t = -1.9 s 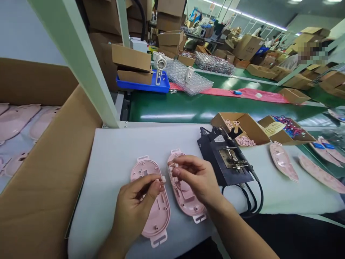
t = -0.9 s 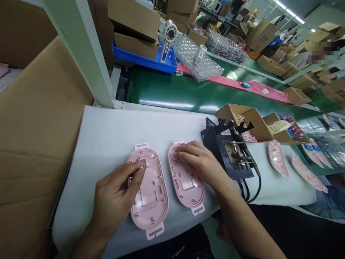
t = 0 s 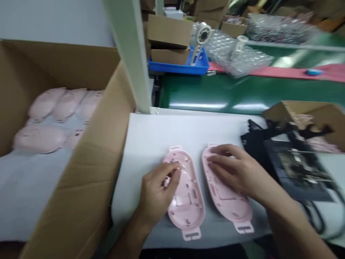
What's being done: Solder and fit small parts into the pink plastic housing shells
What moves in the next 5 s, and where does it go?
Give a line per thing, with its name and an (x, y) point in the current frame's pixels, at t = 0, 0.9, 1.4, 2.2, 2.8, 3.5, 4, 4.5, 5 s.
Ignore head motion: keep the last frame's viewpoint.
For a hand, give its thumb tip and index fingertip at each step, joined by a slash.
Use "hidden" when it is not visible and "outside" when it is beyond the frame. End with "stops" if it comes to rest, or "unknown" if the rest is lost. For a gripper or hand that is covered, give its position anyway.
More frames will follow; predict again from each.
pink plastic housing shell: (226, 187) (225, 183) (225, 182) (222, 180) (222, 181) (221, 181) (224, 184) stops
small pink plastic button piece: (181, 168) (184, 165) (184, 165) (183, 166) (183, 166) (184, 165) (195, 190) (197, 201) (200, 211)
left hand: (178, 172)/(182, 167) (179, 169)/(182, 164) (179, 170)/(183, 165) (180, 170)/(183, 166) (180, 169)/(183, 165) (181, 168)/(182, 163) (194, 193)/(192, 180) (198, 207)/(196, 197) (197, 214)/(195, 210)
right hand: (213, 166)/(208, 161) (226, 153)/(214, 151) (218, 157)/(212, 160) (219, 157)/(215, 140) (218, 157)/(214, 139) (220, 158)/(215, 140) (202, 193)/(193, 187) (205, 204)/(204, 199) (205, 218)/(208, 208)

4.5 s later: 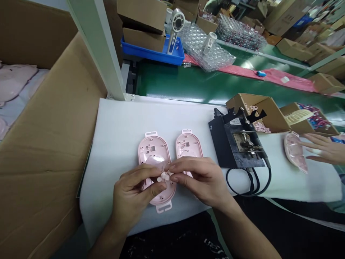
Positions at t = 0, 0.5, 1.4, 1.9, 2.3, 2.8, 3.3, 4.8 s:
small pink plastic button piece: (164, 176) (165, 184) (144, 166) (147, 155) hidden hidden hidden hidden
left hand: (166, 183)/(162, 173) (164, 189)/(160, 184) (145, 170)/(143, 166) (140, 161)/(143, 158) (142, 158)/(144, 153) (148, 161)/(151, 154) (148, 158)/(151, 151) unknown
right hand: (171, 179)/(168, 172) (169, 188)/(171, 178) (156, 179)/(146, 165) (150, 156)/(148, 154) (148, 148)/(146, 152) (154, 143)/(143, 136) (154, 143)/(143, 134) (287, 102)/(280, 102)

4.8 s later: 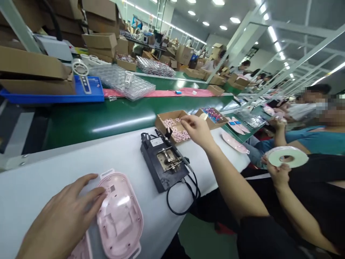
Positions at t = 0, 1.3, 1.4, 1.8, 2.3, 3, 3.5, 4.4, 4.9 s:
black soldering iron: (178, 153) (153, 208) (153, 206) (154, 208) (156, 210) (155, 213) (154, 212) (158, 200) (96, 233)
right hand: (182, 125)/(181, 124) (140, 208)/(137, 204) (142, 207)/(139, 206) (140, 207)/(140, 208) (141, 211)/(140, 212) (140, 212)/(138, 215) (139, 210)/(137, 214) (142, 203)/(147, 203) (74, 237)/(64, 251)

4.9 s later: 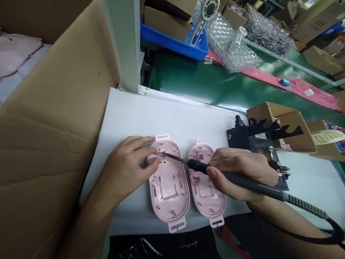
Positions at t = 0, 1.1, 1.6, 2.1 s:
black soldering iron: (229, 177) (219, 172) (221, 173) (316, 160)
left hand: (158, 155)/(159, 152) (157, 154)/(160, 152) (157, 154)/(161, 152) (171, 162)/(171, 156)
right hand: (207, 167)/(213, 174) (201, 165)/(206, 172) (200, 164)/(206, 171) (295, 157)/(306, 152)

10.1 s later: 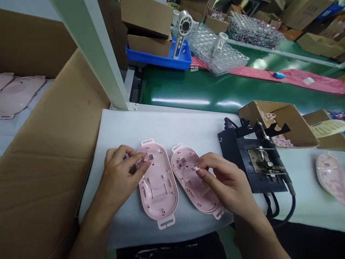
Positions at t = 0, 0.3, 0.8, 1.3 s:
small pink plastic button piece: (196, 168) (198, 166) (194, 162) (182, 162)
left hand: (147, 160)/(147, 155) (148, 158)/(149, 154) (150, 156)/(149, 143) (153, 157)/(152, 141)
right hand: (198, 171)/(198, 173) (200, 168)/(199, 170) (197, 164)/(194, 164) (185, 163)/(185, 167)

